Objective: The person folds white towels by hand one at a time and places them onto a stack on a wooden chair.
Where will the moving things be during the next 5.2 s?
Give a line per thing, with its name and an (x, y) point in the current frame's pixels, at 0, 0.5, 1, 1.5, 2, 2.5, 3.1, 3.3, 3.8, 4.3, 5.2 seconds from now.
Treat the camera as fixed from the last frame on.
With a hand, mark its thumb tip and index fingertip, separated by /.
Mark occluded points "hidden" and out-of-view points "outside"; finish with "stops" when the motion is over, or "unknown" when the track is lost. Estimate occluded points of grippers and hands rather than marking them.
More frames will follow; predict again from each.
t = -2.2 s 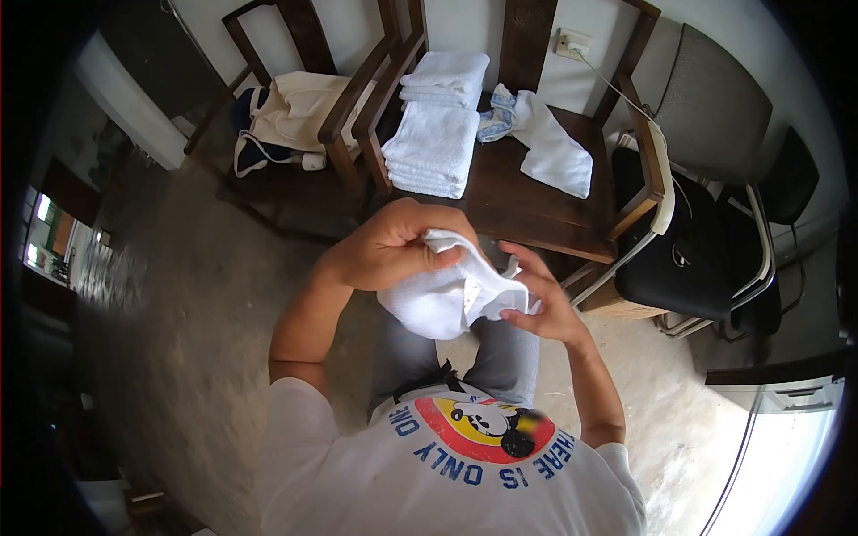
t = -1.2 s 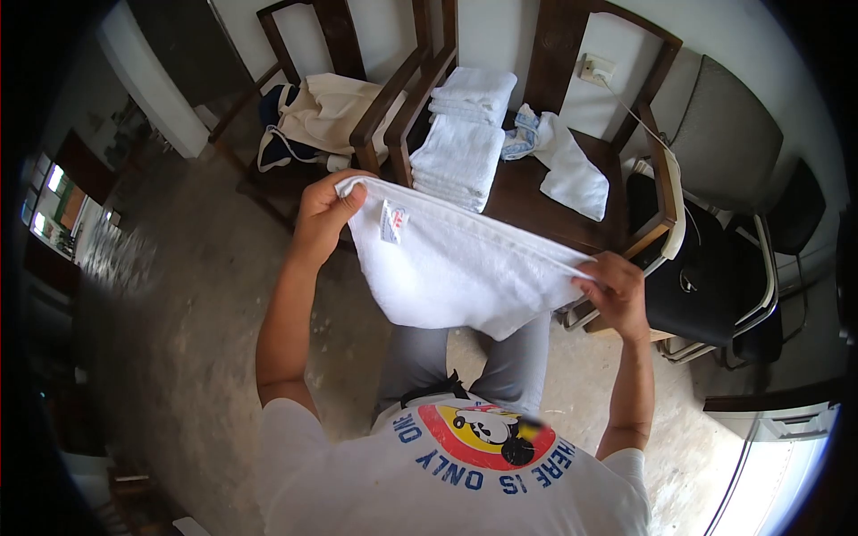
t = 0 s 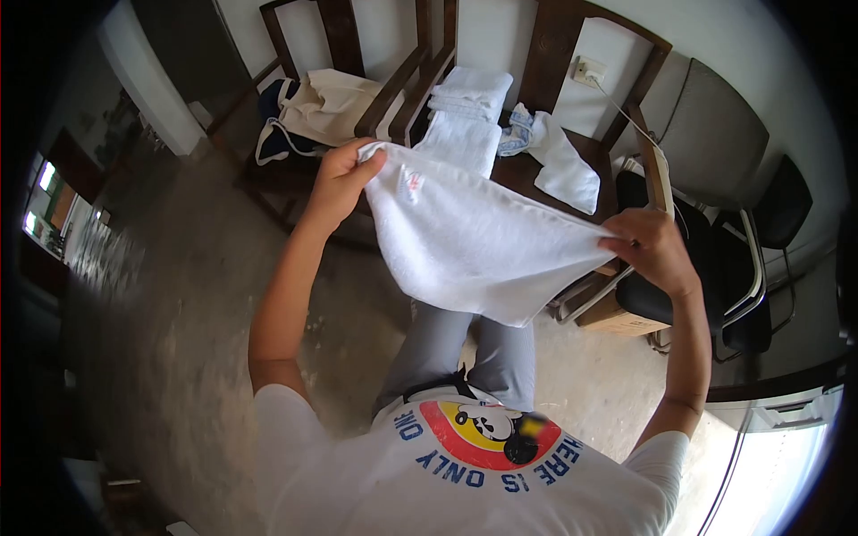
white towel: (476, 244) (483, 233) (499, 213) (484, 286) (475, 329) (476, 335) (469, 319) stops
left hand: (376, 149)/(385, 149) (410, 166)/(414, 165) (412, 141)/(416, 145) (407, 324)/(411, 313) (396, 387)/(405, 385) (410, 323)/(408, 325) (444, 268)/(430, 267) (443, 266)/(428, 263) (447, 261)/(436, 257) (434, 252)/(426, 246) (439, 255)/(440, 247)
right hand: (608, 244)/(614, 223) (638, 213)/(639, 203) (632, 180)/(634, 170) (573, 352)/(570, 342) (537, 413)/(534, 407) (544, 344)/(546, 328) (502, 295)/(512, 268) stops

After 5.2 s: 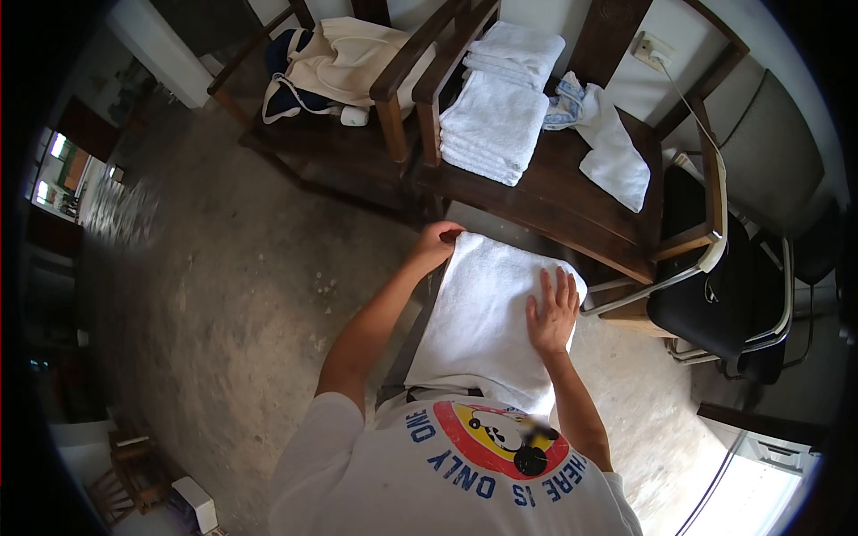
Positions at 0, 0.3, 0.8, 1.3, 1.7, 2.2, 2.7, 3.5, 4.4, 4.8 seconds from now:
white towel: (491, 319) (490, 318) (501, 323) (514, 303) (514, 307) (501, 337) (499, 341) (537, 314) (500, 314) (507, 318)
left hand: (464, 243)/(467, 233) (458, 234)/(461, 229) (456, 244)/(452, 249) (463, 205)/(457, 195) (447, 241)/(445, 230) (405, 342)/(414, 338) (398, 346)/(411, 343) (426, 288)/(434, 276) (432, 307)/(428, 298) (459, 313)/(461, 279)

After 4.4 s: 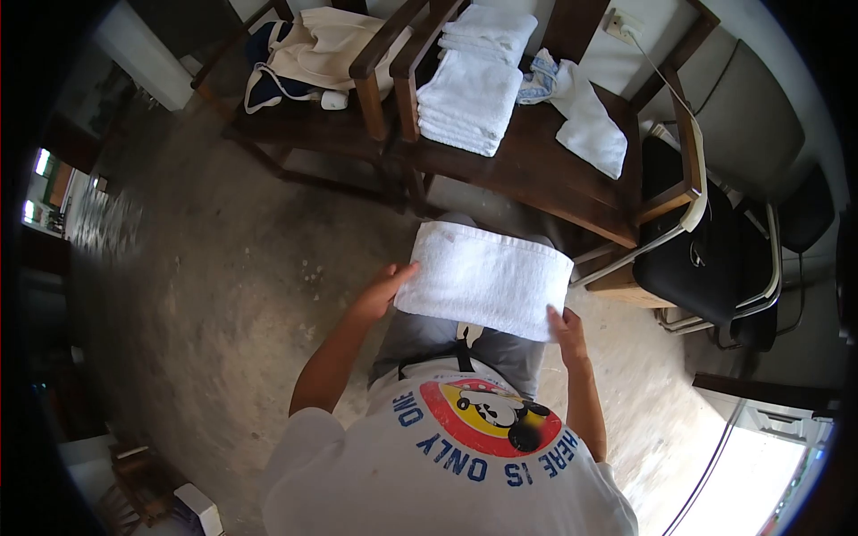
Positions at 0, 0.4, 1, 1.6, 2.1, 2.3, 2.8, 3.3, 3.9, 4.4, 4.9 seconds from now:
white towel: (485, 280) (493, 278) (494, 255) (510, 249) (527, 148) (509, 48) (469, 81) stops
left hand: (417, 275)/(413, 269) (443, 275)/(444, 244) (500, 276)/(493, 241) (479, 247)/(494, 222) (457, 220)/(446, 203) (460, 223)/(451, 209) (455, 219)/(446, 210) (457, 221)/(450, 209) (461, 219)/(453, 211) (464, 220)/(457, 211) (470, 222)/(464, 211)
right hand: (550, 312)/(554, 307) (557, 303)/(557, 281) (489, 301)/(503, 244) (540, 269)/(520, 255) (549, 160)/(542, 151) (526, 69)/(512, 61) (478, 85)/(474, 84) (483, 83)/(481, 83) (488, 64)/(497, 42) (455, 93)/(454, 77) (553, 152)/(563, 139)

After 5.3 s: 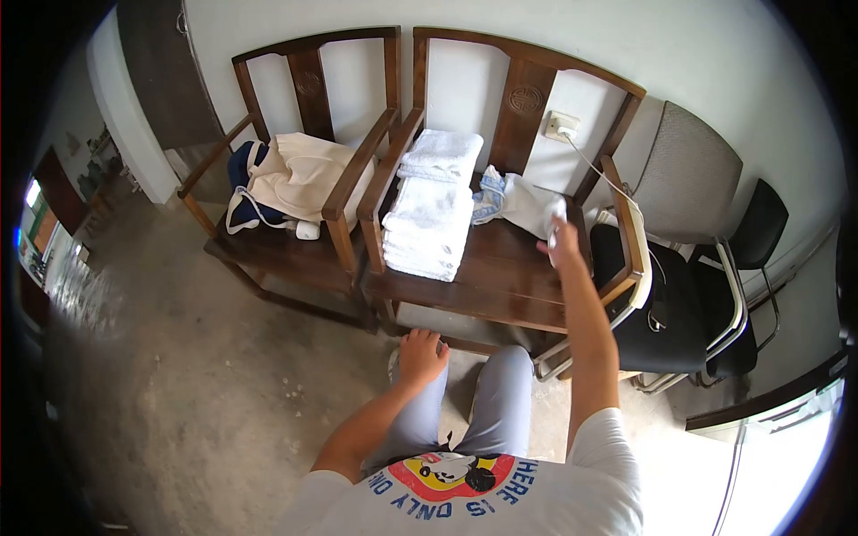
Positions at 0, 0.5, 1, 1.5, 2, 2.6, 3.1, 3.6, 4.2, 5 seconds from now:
white towel: (535, 210) (554, 275) (520, 359) (509, 370) (496, 378) (533, 391) (500, 401) (410, 331) (431, 403) (429, 397)
left hand: (444, 346)/(438, 339) (461, 343)/(454, 322) (483, 372)/(486, 317) (478, 361)/(486, 360) (465, 364)/(473, 369) (459, 361)/(469, 335) (462, 359)/(472, 350) (269, 269)/(275, 244) (307, 413)/(310, 409) (324, 406)/(325, 399)
right hand: (553, 214)/(554, 214) (604, 199)/(602, 178) (566, 308)/(567, 291) (531, 338)/(533, 322) (517, 365)/(514, 351) (569, 335)/(565, 328) (594, 335)/(586, 316) (709, 349)/(710, 331) (546, 432)/(537, 419) (517, 408)/(514, 389)

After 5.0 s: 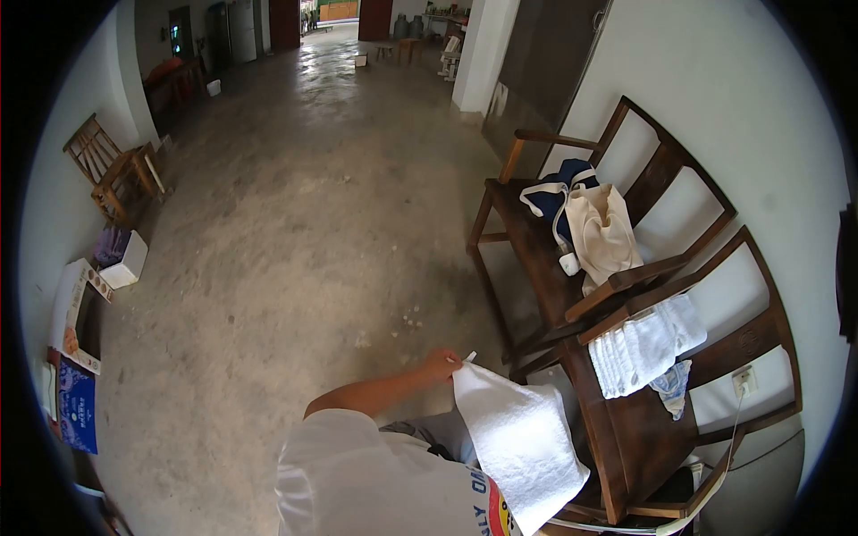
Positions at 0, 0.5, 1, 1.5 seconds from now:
white towel: (521, 442) (569, 475) (585, 450) (568, 462)
left hand: (456, 364)/(461, 362) (567, 407)/(591, 389) (576, 448)/(589, 439) (568, 449)/(579, 450)
right hand: (527, 510)/(541, 498) (576, 513)/(610, 502) (545, 467)/(589, 449) (585, 462)/(611, 444)

